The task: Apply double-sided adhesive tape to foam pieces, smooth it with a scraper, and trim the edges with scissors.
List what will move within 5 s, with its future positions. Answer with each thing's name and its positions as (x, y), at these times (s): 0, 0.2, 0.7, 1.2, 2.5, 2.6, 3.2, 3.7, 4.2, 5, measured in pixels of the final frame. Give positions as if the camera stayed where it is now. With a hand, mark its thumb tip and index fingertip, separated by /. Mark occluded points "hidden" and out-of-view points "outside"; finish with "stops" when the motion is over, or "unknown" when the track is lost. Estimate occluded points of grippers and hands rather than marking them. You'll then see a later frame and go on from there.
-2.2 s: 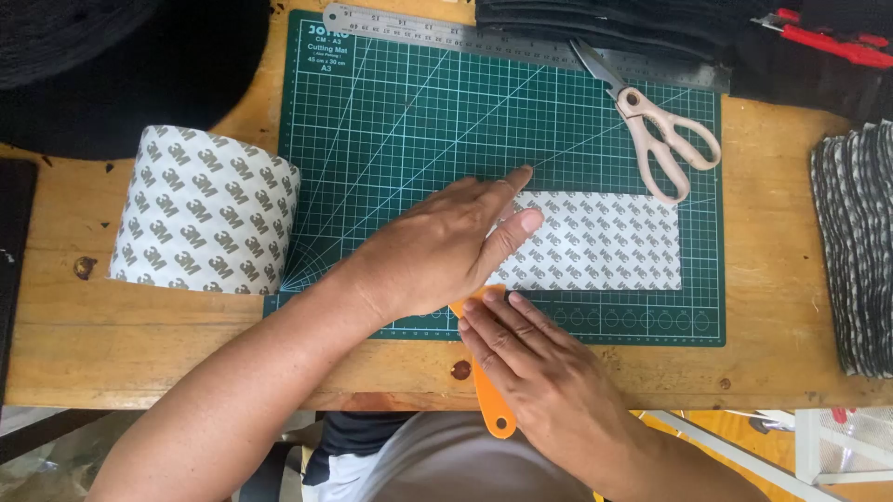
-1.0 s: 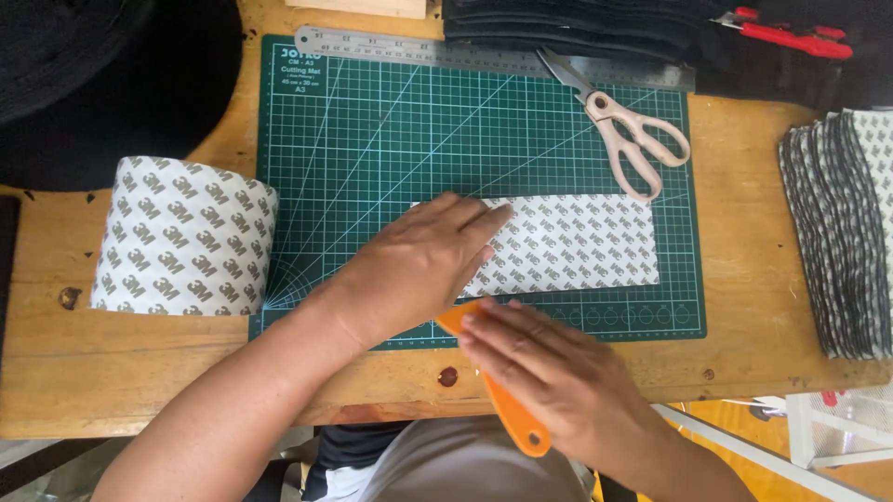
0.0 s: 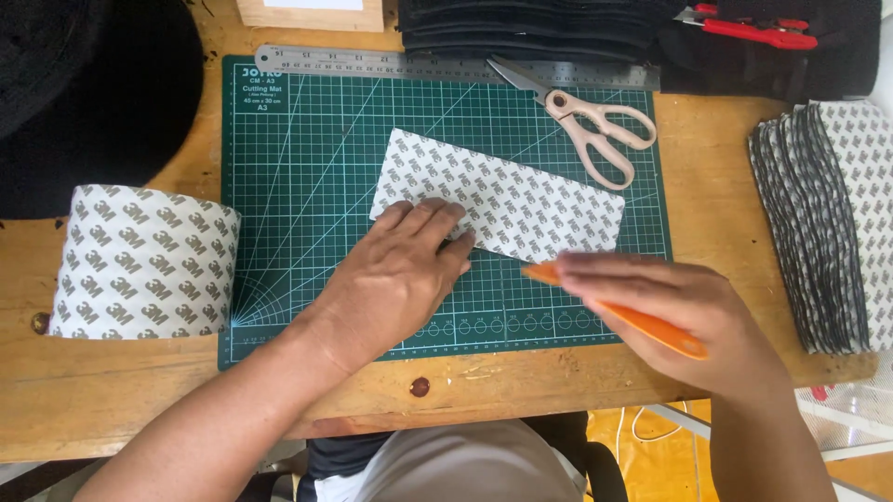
orange plastic scraper: (617, 311) (544, 263) (591, 293) (648, 322) (569, 301) (581, 315) (646, 382) (469, 252) (487, 277) (563, 346)
black foam piece with 3M tape backing: (497, 201) (497, 203) (499, 204) (500, 205) (492, 233) (493, 234) (496, 237) (484, 242) (486, 240) (503, 238)
left hand: (459, 267)/(470, 236) (439, 250)/(491, 207) (470, 254)/(472, 213) (474, 257)/(475, 215) (482, 248)/(452, 179) (482, 250)/(455, 179) (448, 227)/(456, 183) (416, 180)/(417, 114) (434, 189)/(428, 119) (462, 241)/(449, 147)
right hand: (583, 319)/(566, 284) (551, 263)/(508, 234) (603, 304)/(552, 275) (667, 335)/(608, 296) (573, 306)/(527, 287) (598, 321)/(540, 299) (641, 391)/(599, 357) (462, 252)/(427, 225) (497, 287)/(448, 259) (588, 340)/(520, 323)

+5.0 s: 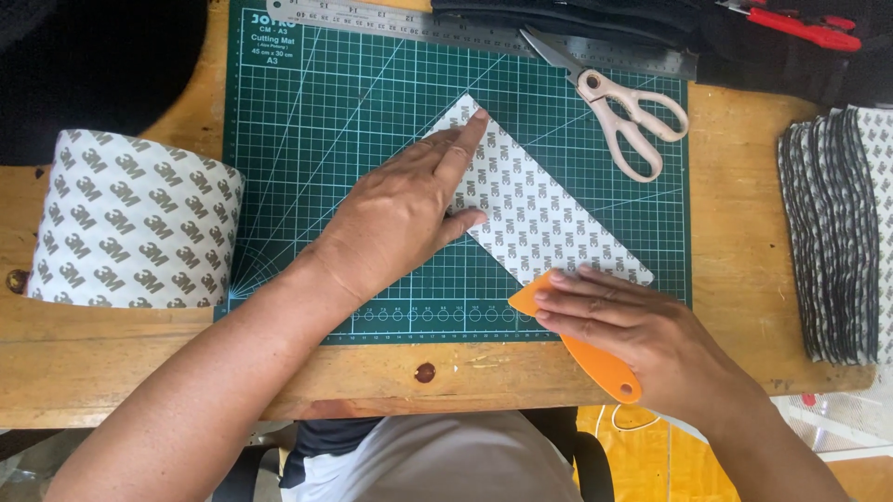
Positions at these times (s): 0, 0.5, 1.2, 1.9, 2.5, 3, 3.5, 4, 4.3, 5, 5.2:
orange plastic scraper: (580, 339) (623, 381) (549, 191) (587, 291) (626, 369) (650, 380) (559, 306) (677, 361) (589, 290) (633, 154) (655, 146)
black foam piece with 3M tape backing: (527, 223) (521, 216) (508, 226) (501, 229) (501, 229) (474, 184) (470, 172) (486, 184) (488, 218) stops
left hand: (481, 223)/(480, 120) (480, 223)/(481, 123) (478, 176)/(476, 110) (471, 185)/(473, 130) (469, 181)/(475, 130) (400, 162)/(442, 123) (513, 246)/(521, 191) (474, 271)/(514, 240) (479, 241)/(491, 205) (464, 233)/(463, 211) (459, 231)/(461, 213)
right hand: (604, 334)/(539, 313) (642, 381)/(578, 352) (545, 195)/(517, 162) (581, 306)/(549, 266) (635, 375)/(591, 332) (630, 373)/(611, 338) (568, 304)/(546, 267) (631, 348)/(615, 314) (557, 300)/(551, 275) (602, 171)/(601, 179) (619, 159)/(619, 167)

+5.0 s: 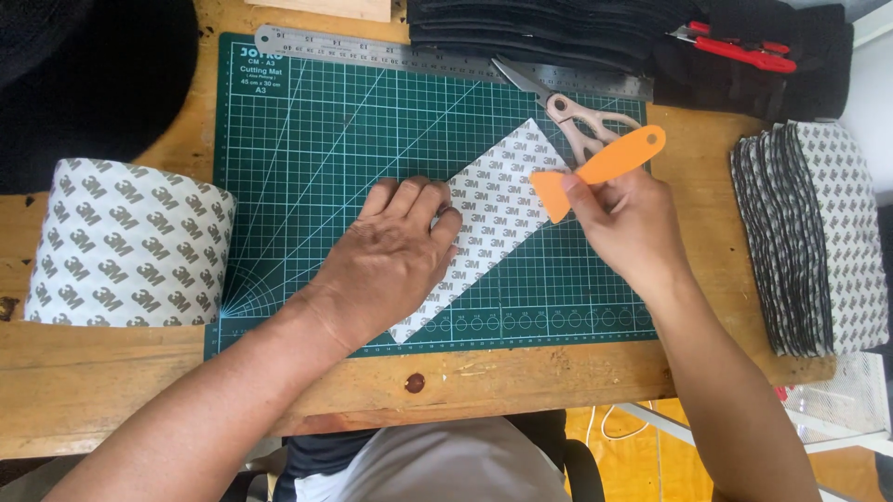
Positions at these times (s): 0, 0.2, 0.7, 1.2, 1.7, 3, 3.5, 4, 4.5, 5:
orange plastic scraper: (600, 167) (619, 159) (511, 183) (541, 121) (553, 110) (604, 93) (520, 165) (552, 132) (566, 123) (580, 117)
black foam piece with 3M tape backing: (469, 230) (468, 231) (462, 224) (459, 227) (461, 222) (451, 219) stops
left hand: (448, 245)/(447, 224) (443, 243)/(445, 226) (460, 256)/(467, 240) (445, 274)/(452, 256) (453, 270)/(455, 251) (461, 267)/(442, 235) (459, 260)/(453, 208) stops
right hand: (573, 183)/(573, 191) (588, 172)/(588, 180) (494, 205)/(487, 207) (525, 134)/(531, 155) (538, 119)/(543, 141) (572, 107)/(612, 160) (500, 185)/(492, 179) (536, 147)/(535, 153) (551, 138)/(545, 147) (559, 134)/(554, 143)

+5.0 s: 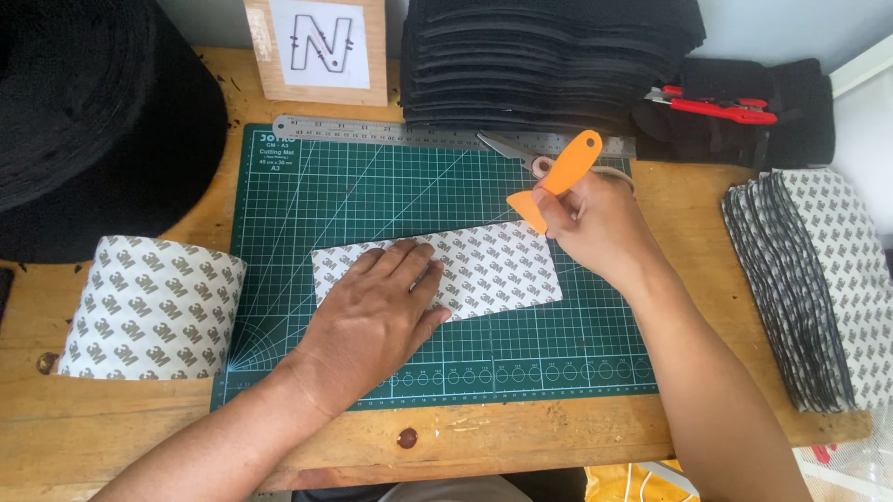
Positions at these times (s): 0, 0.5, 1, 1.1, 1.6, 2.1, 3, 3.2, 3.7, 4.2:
orange plastic scraper: (558, 179) (518, 212) (464, 254) (468, 258) (497, 279) (530, 293) (441, 244) (421, 260) (414, 249) (406, 251)
black foam piece with 3M tape backing: (437, 278) (424, 273) (425, 259) (422, 255) (420, 252) (421, 250) (424, 242) (433, 258) (439, 280) (431, 308)
left hand: (447, 315)/(440, 265) (422, 294)/(424, 266) (426, 290)/(441, 258) (422, 283)/(439, 251) (442, 280)/(433, 245) (444, 280)/(432, 242) (430, 268)/(429, 222) (438, 287)/(431, 256) (436, 273)/(412, 222) (441, 292)/(419, 222)
right hand: (539, 195)/(538, 202) (508, 223)/(501, 209) (472, 256)/(464, 242) (480, 261)/(472, 248) (516, 292)/(503, 281) (536, 312)/(523, 306) (499, 221)/(486, 198) (478, 230)/(468, 207) (477, 224)/(465, 197) (478, 234)/(443, 208)

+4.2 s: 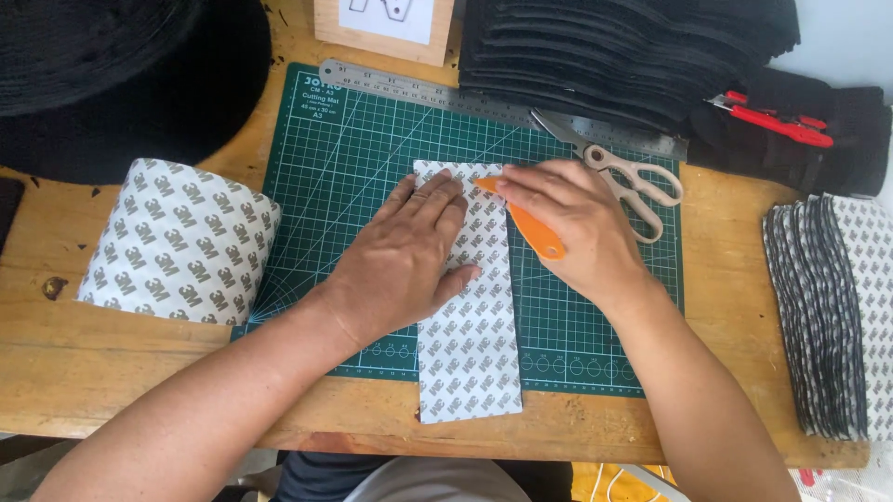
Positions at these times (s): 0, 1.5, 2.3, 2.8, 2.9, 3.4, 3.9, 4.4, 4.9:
orange plastic scraper: (525, 218) (623, 215) (683, 227) (683, 227) (683, 227) (683, 227) (683, 227) (613, 221) (620, 220)
black foam piece with 3M tape backing: (466, 286) (461, 294) (463, 305) (475, 324) (485, 328) (501, 325) (507, 319) (443, 339) (435, 343)
left hand: (479, 271)/(465, 196) (485, 263)/(459, 179) (489, 275)/(473, 196) (483, 236)/(467, 149) (478, 228)/(481, 153) (479, 264)/(511, 277) (478, 257)/(514, 255) (466, 236)/(461, 170) (472, 286)/(465, 239)
right hand: (525, 216)/(498, 184) (611, 236)/(613, 158) (514, 229)/(527, 165) (533, 239)/(558, 148) (542, 241)/(586, 136) (576, 252)/(571, 242) (581, 259)/(570, 230) (596, 227)/(619, 218) (603, 226)/(618, 215)

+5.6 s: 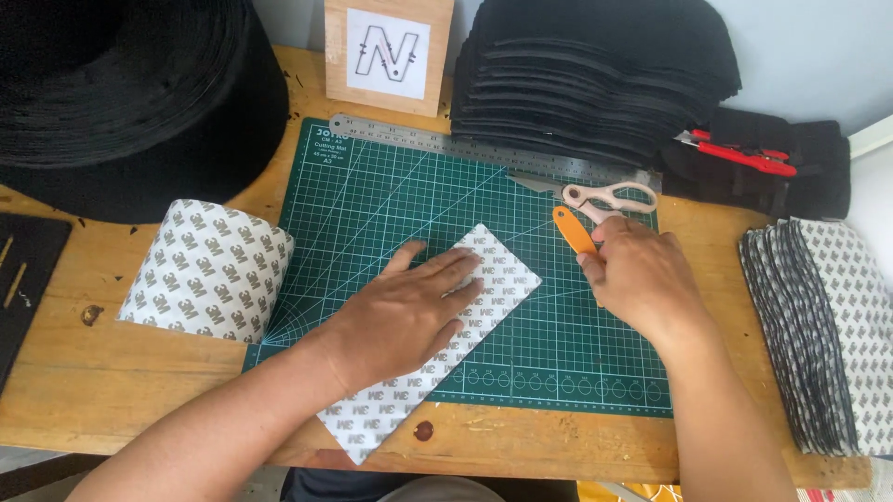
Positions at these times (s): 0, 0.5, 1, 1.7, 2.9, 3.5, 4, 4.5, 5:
orange plastic scraper: (589, 247) (582, 245) (530, 280) (559, 364) (568, 431) (649, 275) (652, 263) (634, 303) (634, 303)
black foam piece with 3M tape backing: (424, 342) (411, 306) (411, 304) (408, 305) (411, 305) (450, 325) (453, 313) (502, 282) (482, 290)
left hand: (454, 325)/(473, 295) (472, 331)/(479, 315) (478, 335)/(483, 297) (488, 339)/(492, 283) (487, 341)/(495, 286) (490, 356)/(501, 312) (476, 303)/(490, 245) (513, 324)/(529, 323) (545, 296)/(531, 223)
right hand: (587, 258)/(600, 247) (583, 257)/(587, 236) (529, 290)/(521, 279) (568, 373)/(528, 349) (578, 437)/(530, 409) (625, 284)/(610, 278) (635, 271)/(626, 258) (702, 275)/(617, 269) (591, 301)/(591, 249)

